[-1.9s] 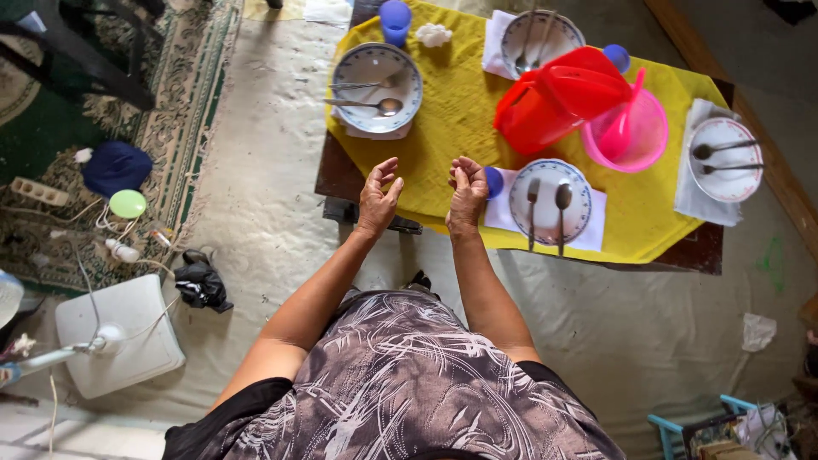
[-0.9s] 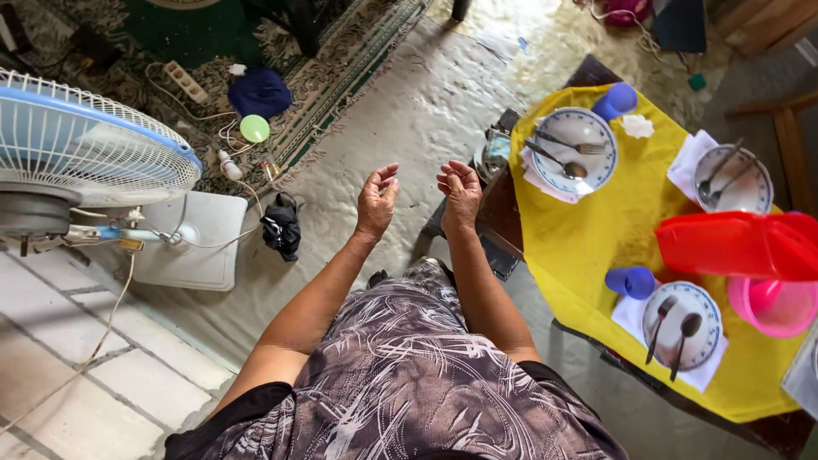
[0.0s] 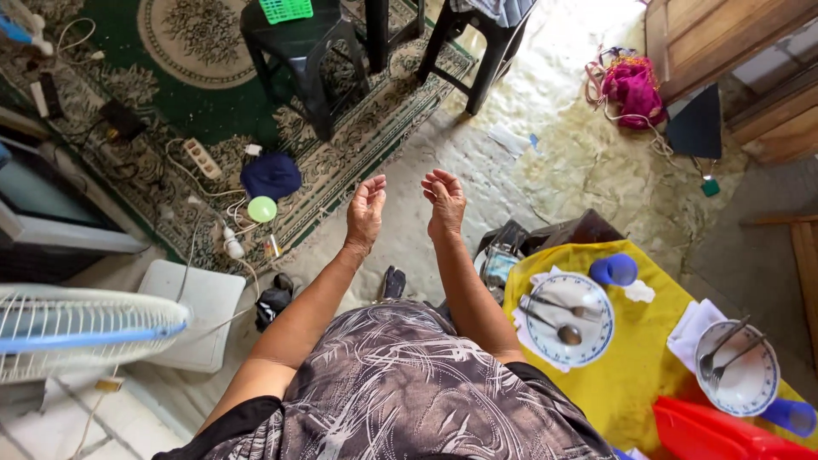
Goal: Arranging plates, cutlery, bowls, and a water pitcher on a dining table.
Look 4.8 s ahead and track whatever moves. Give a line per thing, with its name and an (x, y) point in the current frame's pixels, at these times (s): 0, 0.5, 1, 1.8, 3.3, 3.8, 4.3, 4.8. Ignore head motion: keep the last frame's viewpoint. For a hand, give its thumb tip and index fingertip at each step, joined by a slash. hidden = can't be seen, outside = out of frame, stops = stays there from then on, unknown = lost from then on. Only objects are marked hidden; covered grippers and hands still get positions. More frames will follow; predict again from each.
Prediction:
left hand: (382, 191)/(384, 179) (385, 149)/(385, 141) (361, 86)/(362, 79) (274, 22)/(274, 16) outside outside outside outside
right hand: (434, 179)/(436, 172) (435, 145)/(437, 139) (411, 90)/(411, 83) (325, 12)/(324, 9) outside outside outside outside

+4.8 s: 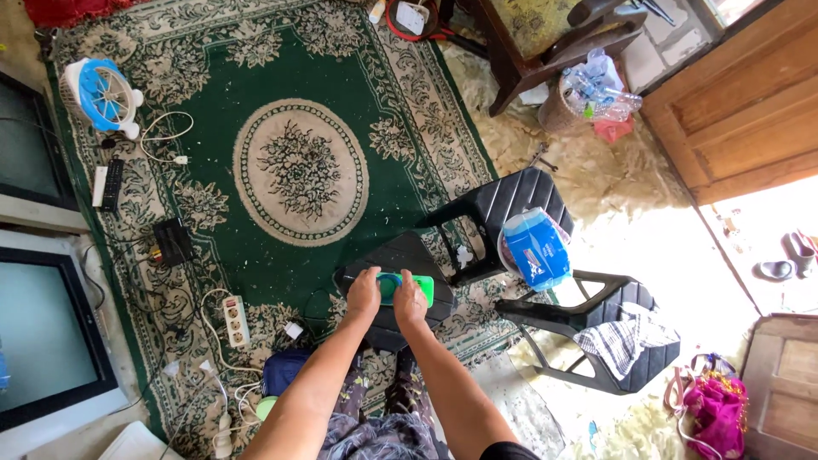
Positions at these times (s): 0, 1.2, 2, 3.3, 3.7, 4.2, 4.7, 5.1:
blue plastic cup: (389, 286) (445, 277) (585, 405) outside outside outside outside outside
left hand: (378, 280)/(378, 267) (428, 267)/(441, 254) (575, 387)/(581, 363) outside outside outside outside outside
right hand: (400, 286)/(403, 271) (470, 279)/(463, 264) (614, 441)/(614, 406) outside outside outside outside outside

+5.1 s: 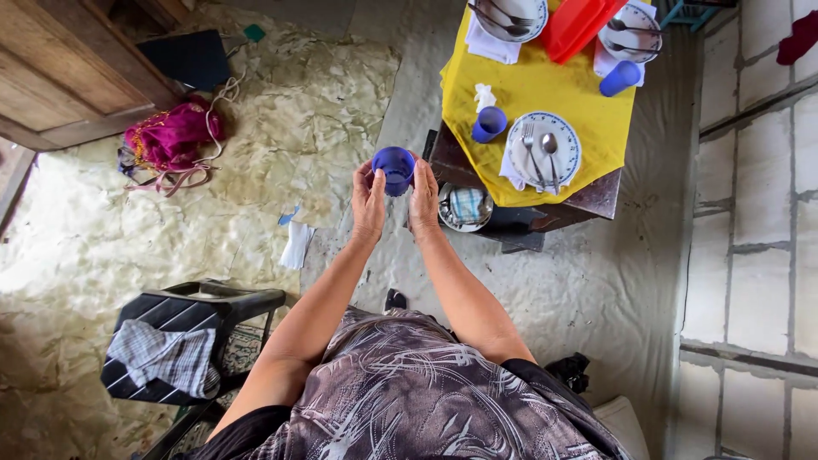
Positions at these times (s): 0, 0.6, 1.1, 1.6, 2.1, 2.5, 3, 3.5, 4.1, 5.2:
blue plastic cup: (392, 170) (449, 159) (486, 182) (552, 209) (656, 232) (696, 248) (740, 208) (758, 153) (742, 90) outside
left hand: (378, 172)/(376, 161) (435, 157)/(435, 147) (470, 174)/(475, 168) (543, 198)/(545, 192) (648, 221)/(648, 215) (688, 238)/(685, 231) (731, 196)/(729, 192) (749, 142)/(741, 140) (733, 85)/(720, 80) outside
right hand: (423, 160)/(407, 151) (482, 157)/(468, 146) (511, 190)/(504, 178) (576, 222)/(573, 210) (683, 246)/(676, 231) (723, 262)/(716, 248) (773, 220)/(762, 208) (790, 158)/(775, 148) (776, 86)/(756, 79) outside

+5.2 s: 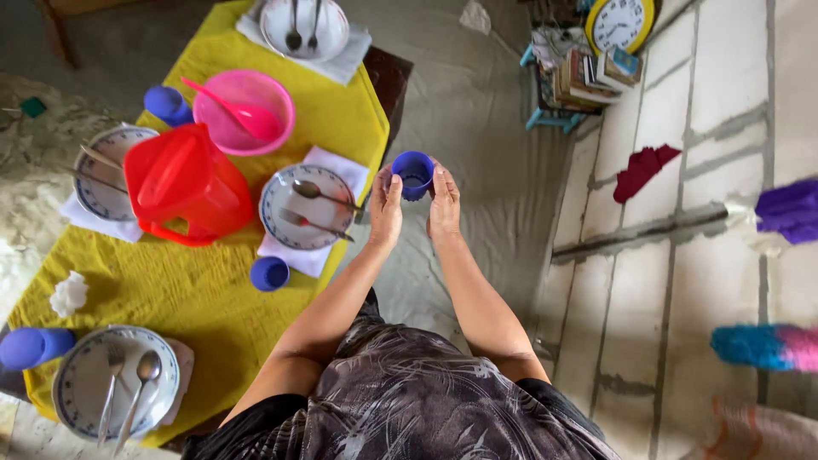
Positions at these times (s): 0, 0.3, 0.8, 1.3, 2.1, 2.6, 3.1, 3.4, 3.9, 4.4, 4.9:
blue plastic cup: (413, 174) (393, 134) (360, 101) (374, 48) (347, 46) (338, 41) (359, 33) (365, 54) (368, 73) (370, 72) (384, 59)
left hand: (395, 176)/(396, 163) (375, 136)/(376, 125) (344, 106)/(340, 97) (363, 55)/(356, 48) (337, 55)/(328, 49) (329, 51)/(319, 48) (355, 47)/(343, 46) (361, 68)/(349, 71) (364, 84)/(352, 87) (365, 83)/(352, 94) (369, 94)/(355, 103)
right hand: (440, 168)/(428, 159) (420, 126)/(408, 120) (383, 88)/(370, 84) (392, 27)/(376, 29) (362, 29)/(347, 31) (349, 23)/(335, 28) (361, 16)/(349, 21) (363, 39)/(352, 44) (366, 60)/(357, 64) (367, 54)/(357, 59) (363, 30)/(356, 37)

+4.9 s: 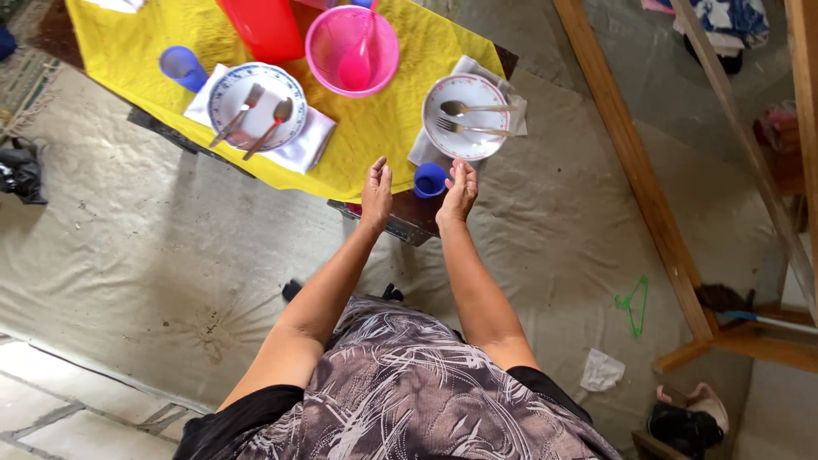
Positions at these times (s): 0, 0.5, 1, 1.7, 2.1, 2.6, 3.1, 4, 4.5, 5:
left hand: (386, 168)/(384, 158) (306, 157)/(310, 143) (157, 170)/(168, 156) (11, 178)/(27, 162) outside outside outside outside outside outside
right hand: (463, 165)/(458, 159) (375, 146)/(369, 140) (234, 149)/(230, 144) (90, 133)/(89, 130) (9, 51)/(10, 51) outside outside outside outside outside

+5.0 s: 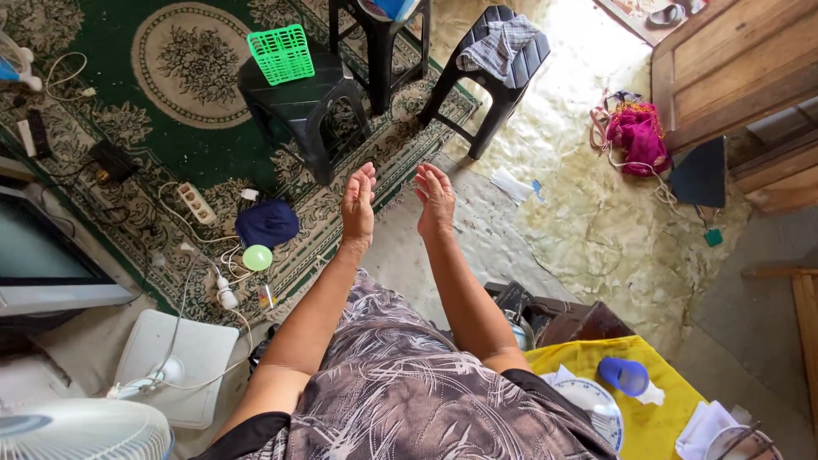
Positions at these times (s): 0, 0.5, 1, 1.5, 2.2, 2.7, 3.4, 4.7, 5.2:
blue tissue pack: (394, 6) (394, 6) (394, 6) (394, 6) (380, 7) (382, 28) (381, 32) (494, 72) (488, 105)
left hand: (363, 176)/(371, 165) (366, 68)/(374, 63) (349, 3)/(356, 0) outside outside outside outside (489, 7)/outside (487, 4)/outside
right hand: (430, 172)/(427, 165) (429, 76)/(428, 72) (417, 14)/(417, 14) outside outside (409, 3)/(419, 16) (408, 8)/(409, 11) (528, 56)/(534, 58) (514, 92)/(522, 92)

